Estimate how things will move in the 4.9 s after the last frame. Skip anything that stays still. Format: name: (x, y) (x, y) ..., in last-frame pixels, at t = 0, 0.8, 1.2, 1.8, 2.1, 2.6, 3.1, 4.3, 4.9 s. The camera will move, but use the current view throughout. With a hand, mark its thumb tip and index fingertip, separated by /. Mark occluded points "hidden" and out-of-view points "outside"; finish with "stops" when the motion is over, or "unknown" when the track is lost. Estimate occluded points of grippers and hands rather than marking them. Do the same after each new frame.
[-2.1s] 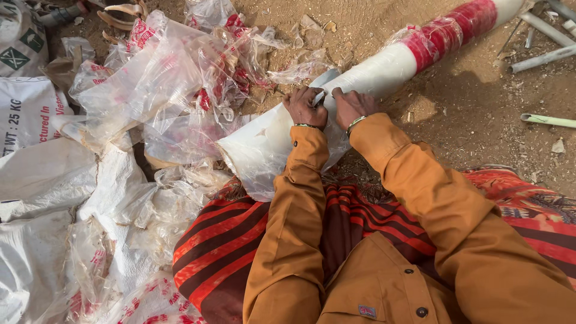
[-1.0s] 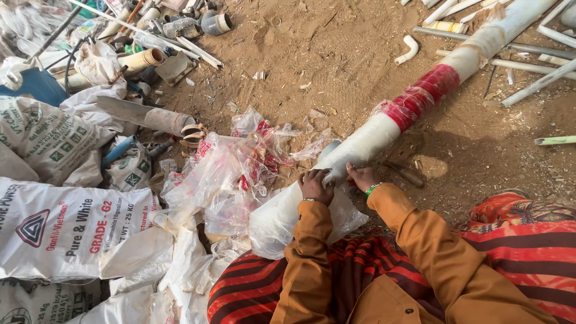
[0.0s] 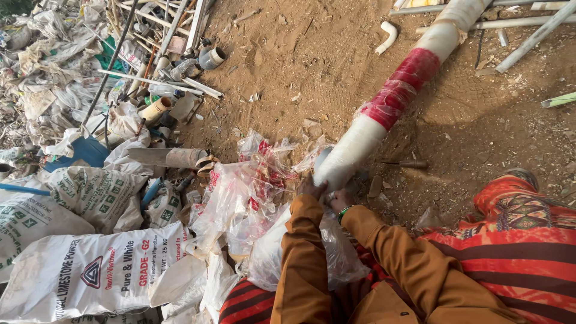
long white pipe with red band: (400, 87) (402, 88) (405, 84) (409, 88) (397, 94) (345, 128) (345, 128) (343, 125) (340, 128)
translucent white plastic sheet: (311, 252) (296, 254) (276, 266) (257, 260) (259, 266) (314, 300) (339, 322) (194, 230) (203, 223)
left hand: (329, 180)/(309, 169) (322, 238)/(316, 216) (292, 231)/(293, 229) (221, 256)/(224, 253) (212, 272)/(217, 270) (291, 274)/(284, 256) (331, 303)/(330, 292) (217, 262)/(205, 252) (248, 254)/(248, 249)
right hand: (325, 196)/(326, 198) (338, 179)/(342, 163) (324, 195)/(311, 183) (325, 194)/(313, 178) (325, 192)/(313, 176) (287, 240)/(268, 220) stops

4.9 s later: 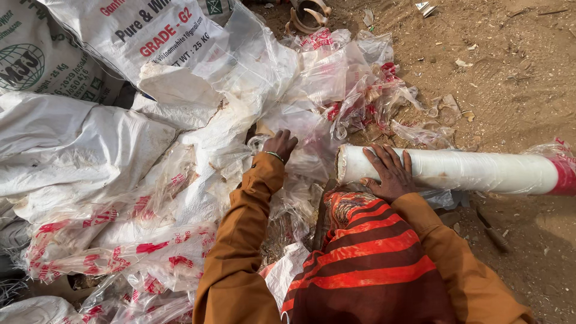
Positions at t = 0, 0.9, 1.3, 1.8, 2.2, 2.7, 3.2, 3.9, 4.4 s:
long white pipe with red band: (563, 176) outside outside outside outside outside outside outside outside
knife with brown handle: (490, 230) (490, 230) (490, 230) (490, 230) (490, 230) (484, 240) (468, 181) (461, 172) (462, 180)
left hand: (288, 145)/(293, 140) (289, 106)/(284, 89) (320, 106)/(324, 79) (432, 134)/(441, 131) (421, 188)/(429, 179) (423, 173)/(427, 171) (441, 168)/(444, 166) (448, 168)/(448, 165) (448, 168)/(448, 166)
right hand: (362, 183)/(366, 150) (447, 189)/(470, 186) (429, 192)/(428, 193) (421, 188)/(424, 186) (473, 222)/(493, 215) (485, 244)/(492, 241) (476, 181)/(457, 186) (469, 183)/(471, 179) (464, 186)/(466, 183)

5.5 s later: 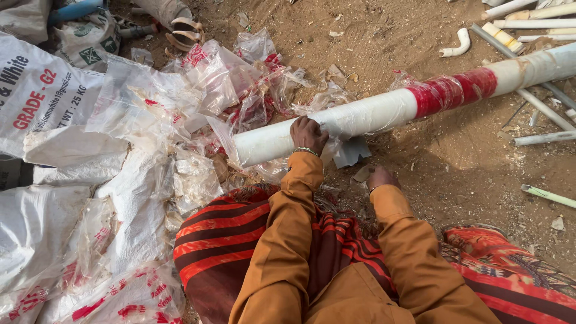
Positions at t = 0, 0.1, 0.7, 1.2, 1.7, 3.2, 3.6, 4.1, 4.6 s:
knife with brown handle: hidden hidden (339, 125) (327, 124) (322, 129) (335, 142) (333, 139) (331, 136) (329, 132)
right hand: (374, 176)/(374, 170) (377, 172)/(378, 167) (340, 130)/(341, 126) (337, 134)/(338, 131) (332, 131)/(334, 128) (347, 152)/(347, 148) (343, 171)/(345, 168) (338, 142)/(340, 138) (340, 135)/(341, 131)

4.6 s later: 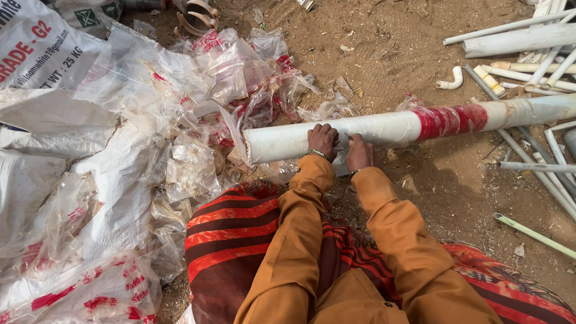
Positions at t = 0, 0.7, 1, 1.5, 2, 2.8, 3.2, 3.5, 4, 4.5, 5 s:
long white pipe with red band: (451, 121) (453, 115) (453, 111) (453, 111) (451, 117) (459, 117) (459, 117) (456, 113) (457, 115) (454, 116) (447, 107)
right hand: (351, 141)/(352, 138) (351, 140)/(353, 139) (348, 134)/(351, 135) (353, 132)/(358, 129) (349, 143)/(354, 139) (346, 174)/(350, 167) (344, 143)/(349, 137) (342, 177)/(341, 167) (346, 155)/(348, 148) (343, 137)/(341, 131) (365, 141)/(355, 134)

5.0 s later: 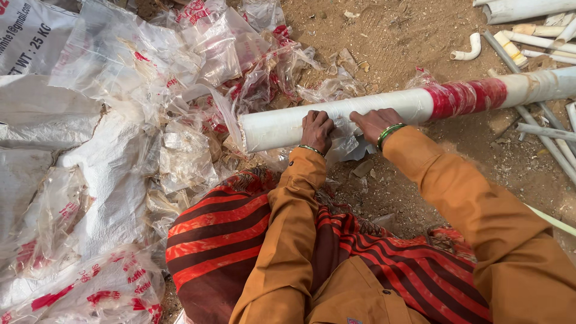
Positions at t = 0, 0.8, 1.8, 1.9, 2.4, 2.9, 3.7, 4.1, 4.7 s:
long white pipe with red band: (465, 97) (467, 104) (467, 106) (468, 99) (469, 100) (470, 105) (479, 108) (480, 108) (486, 101)
knife with brown handle: hidden hidden hidden hidden hidden (359, 138) (344, 134) (337, 132) (340, 131)
right hand: (370, 131)/(360, 124) (387, 143)/(381, 138) (377, 147)/(371, 142) (368, 139)/(365, 131) (368, 137)/(364, 131) (368, 138)/(367, 135) (365, 144)/(364, 139) (350, 130)/(353, 131) (365, 151)/(364, 149)

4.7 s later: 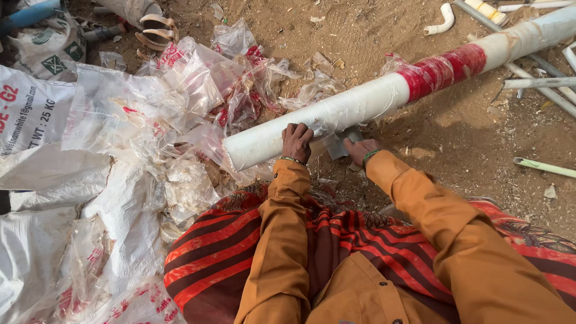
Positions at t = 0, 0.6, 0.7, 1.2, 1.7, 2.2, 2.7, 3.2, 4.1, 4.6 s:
long white pipe with red band: (442, 71) (443, 76) (445, 70) (443, 73) (446, 77) (447, 74) (445, 75) (445, 77) (449, 86) (449, 85)
left hand: (307, 145)/(311, 141) (308, 141)/(309, 139) (307, 142)/(309, 139) (306, 144)/(309, 141) (307, 144)/(309, 142) (306, 143)/(307, 141) (306, 143)/(307, 143) (313, 144)/(320, 136) (314, 131)/(315, 125) (314, 130)/(315, 129)
right hand: (346, 148)/(346, 146) (358, 145)/(356, 142) (339, 134)/(342, 132) (337, 129)/(347, 144) (339, 137)/(336, 131) (334, 130)/(336, 132) (336, 134)/(342, 148) (353, 141)/(355, 135) (366, 147)/(365, 148) (334, 129)/(332, 125)

